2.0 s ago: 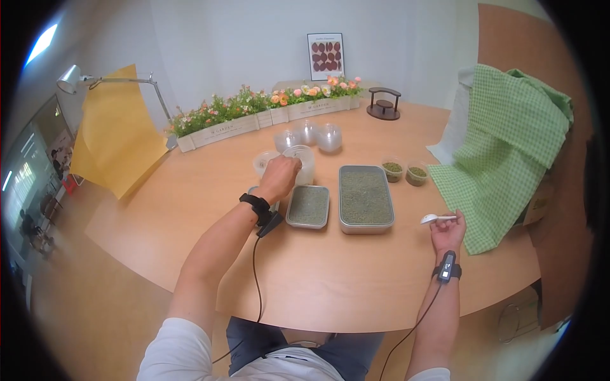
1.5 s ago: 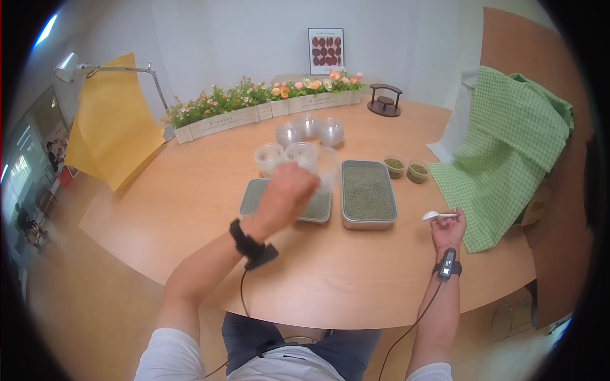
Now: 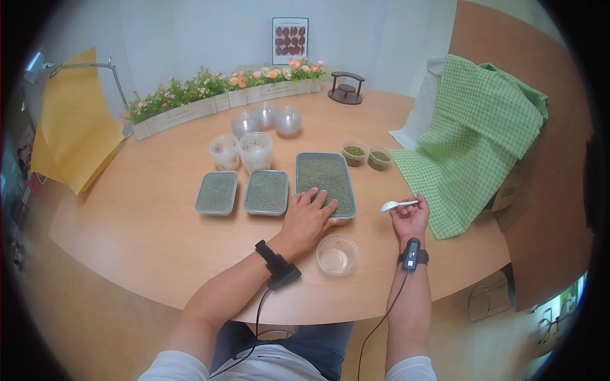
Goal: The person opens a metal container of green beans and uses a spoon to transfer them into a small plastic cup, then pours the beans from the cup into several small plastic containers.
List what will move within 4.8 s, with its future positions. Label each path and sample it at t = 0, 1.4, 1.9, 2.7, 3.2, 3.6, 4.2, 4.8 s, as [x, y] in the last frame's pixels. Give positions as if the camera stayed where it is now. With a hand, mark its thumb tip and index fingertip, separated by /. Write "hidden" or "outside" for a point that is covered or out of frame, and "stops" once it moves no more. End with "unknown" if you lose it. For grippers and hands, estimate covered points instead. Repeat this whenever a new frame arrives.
white plastic spoon: [397, 205] [395, 205] [368, 214] [374, 214] [386, 215] [386, 219] [363, 174] [352, 178]
large translucent rectangular lid: [324, 183] [325, 182] [325, 181] [325, 180] [328, 177] [331, 181] [313, 168] [300, 164]
left hand: [335, 220]/[334, 201] [345, 221]/[342, 215] [345, 220]/[342, 215] [352, 218]/[346, 211] [355, 210]/[344, 202] [335, 214]/[333, 190] [312, 208]/[304, 185] [305, 202]/[295, 184]
right hand: [420, 193]/[415, 203] [417, 192]/[411, 202] [391, 188]/[388, 201] [395, 188]/[391, 200] [404, 185]/[401, 200] [404, 183]/[400, 200] [392, 182]/[381, 180] [367, 186]/[362, 182]

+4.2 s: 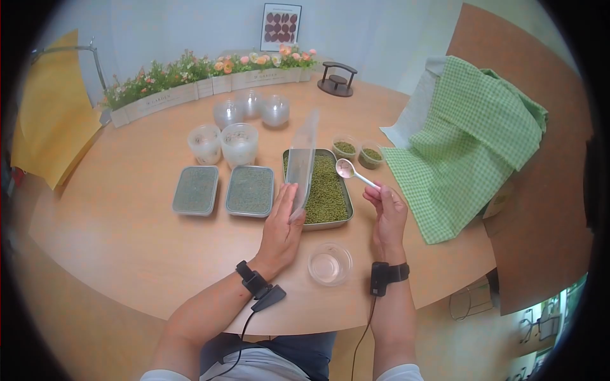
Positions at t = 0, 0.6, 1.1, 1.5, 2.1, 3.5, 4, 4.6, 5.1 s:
white plastic spoon: [357, 175] [345, 179] [346, 195] [345, 196] [347, 196] [345, 225] [342, 199] [344, 201] [358, 205]
large translucent rectangular lid: [303, 166] [286, 161] [291, 169] [293, 163] stops
right hand: [388, 186]/[376, 183] [362, 189]/[356, 184] [365, 192]/[356, 193] [368, 192]/[357, 196] [380, 194]/[371, 196] [377, 205]/[367, 212] [367, 193]/[358, 196] [376, 195]/[367, 198] [388, 192]/[379, 197]

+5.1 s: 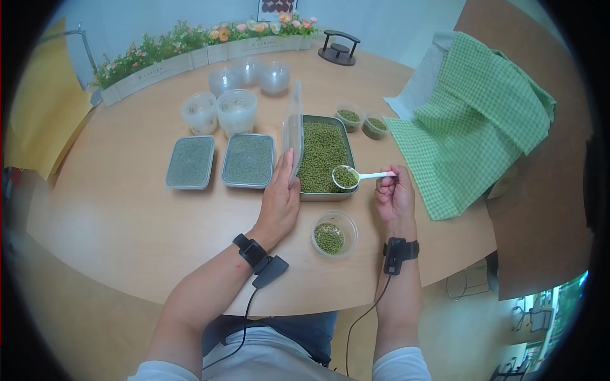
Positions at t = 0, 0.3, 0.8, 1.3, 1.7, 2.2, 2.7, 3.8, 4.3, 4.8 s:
white plastic spoon: [363, 176] [358, 203] [356, 172] [343, 172] [351, 168] [353, 166] [353, 165] [344, 171] [355, 167] [352, 204]
right hand: [395, 164]/[386, 168] [391, 169]/[382, 180] [394, 164]/[381, 169] [371, 166]/[361, 167] [386, 164]/[376, 167] [389, 164]/[378, 166] [388, 161]/[377, 163] [374, 165]/[363, 168] [391, 163]/[380, 166] [386, 170]/[378, 181]

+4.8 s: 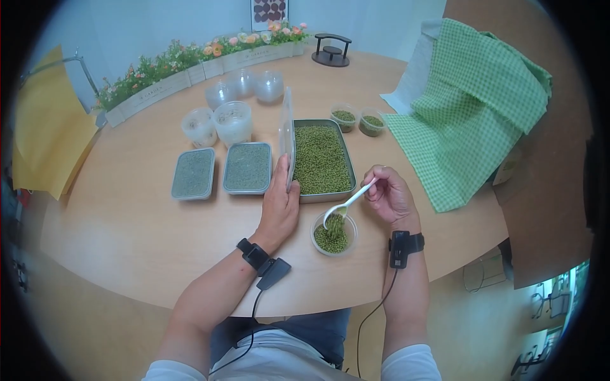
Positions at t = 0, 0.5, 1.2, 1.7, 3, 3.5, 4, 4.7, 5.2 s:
white plastic spoon: [349, 202] [364, 191] [371, 184] [372, 183] [378, 175] [377, 176] [379, 175] stops
large translucent rectangular lid: [287, 137] [320, 157] [324, 156] [325, 157] [325, 157] [318, 159] [320, 162] [330, 156] [332, 160]
left hand: [296, 182]/[285, 154] [314, 191]/[303, 165] [330, 195]/[310, 166] [327, 196]/[313, 167] [331, 120]/[325, 114] [331, 121]/[322, 124] [333, 122]/[323, 125] [357, 176]/[350, 143] [334, 154]/[335, 129]
right hand: [380, 165]/[373, 177] [392, 161]/[386, 173] [398, 159]/[393, 171] [398, 158]/[394, 170] [403, 161]/[397, 169] stops

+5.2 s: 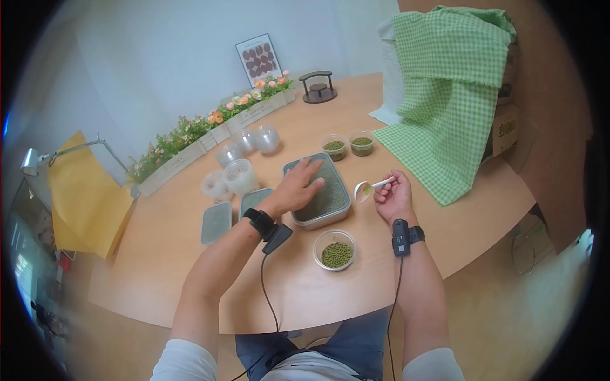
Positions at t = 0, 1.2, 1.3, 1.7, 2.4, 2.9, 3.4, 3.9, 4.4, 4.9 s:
white plastic spoon: [374, 186] [365, 223] [367, 224] [366, 227] [366, 227] [365, 228] [361, 228] [371, 219] [376, 221] [362, 256]
small translucent rectangular lid: [254, 201] [254, 201] [254, 201] [254, 201] [254, 201] [254, 201] [254, 201] [254, 201] [245, 211] [234, 223]
left hand: [321, 182]/[319, 160] [302, 226]/[307, 210] [302, 226]/[307, 210] [304, 227]/[308, 210] [323, 152]/[320, 154] [327, 154]/[325, 157] [328, 153]/[325, 157] [279, 164]/[280, 159] [270, 228]/[261, 212] [269, 236]/[262, 221]
right hand: [394, 168]/[388, 178] [353, 188]/[359, 198] [353, 189]/[359, 199] [350, 192]/[357, 199] [351, 190]/[353, 196] [350, 194]/[352, 197] [349, 194]/[351, 198] [358, 187]/[355, 192] [357, 182]/[361, 192] [343, 216]/[345, 227]

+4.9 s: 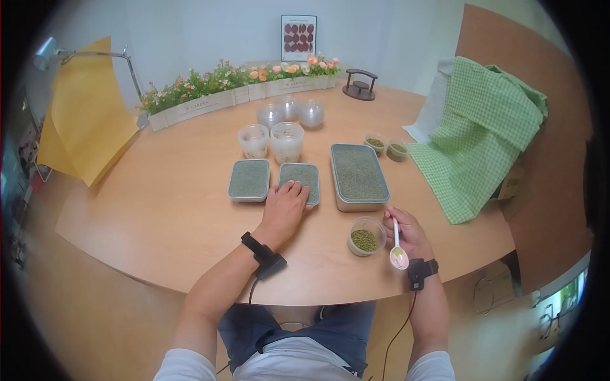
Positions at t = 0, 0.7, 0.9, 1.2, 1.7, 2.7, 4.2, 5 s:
white plastic spoon: [397, 245] [386, 179] [384, 165] [357, 161] [325, 176] [318, 164] [336, 175] [330, 216]
small translucent rectangular lid: [299, 183] [291, 183] [291, 180] [291, 169] [283, 157] [283, 152] [285, 154] [287, 155]
left hand: [309, 207]/[305, 190] [309, 208]/[304, 192] [310, 207]/[305, 191] [302, 198]/[300, 182] [286, 187]/[285, 173] [280, 184]/[277, 173] stops
right hand: [389, 206]/[389, 216] [389, 135]/[385, 146] [394, 123]/[388, 132] [384, 126]/[377, 138] [343, 156]/[338, 162] [334, 152]/[330, 159] [357, 151]/[353, 158] [343, 196]/[337, 198]

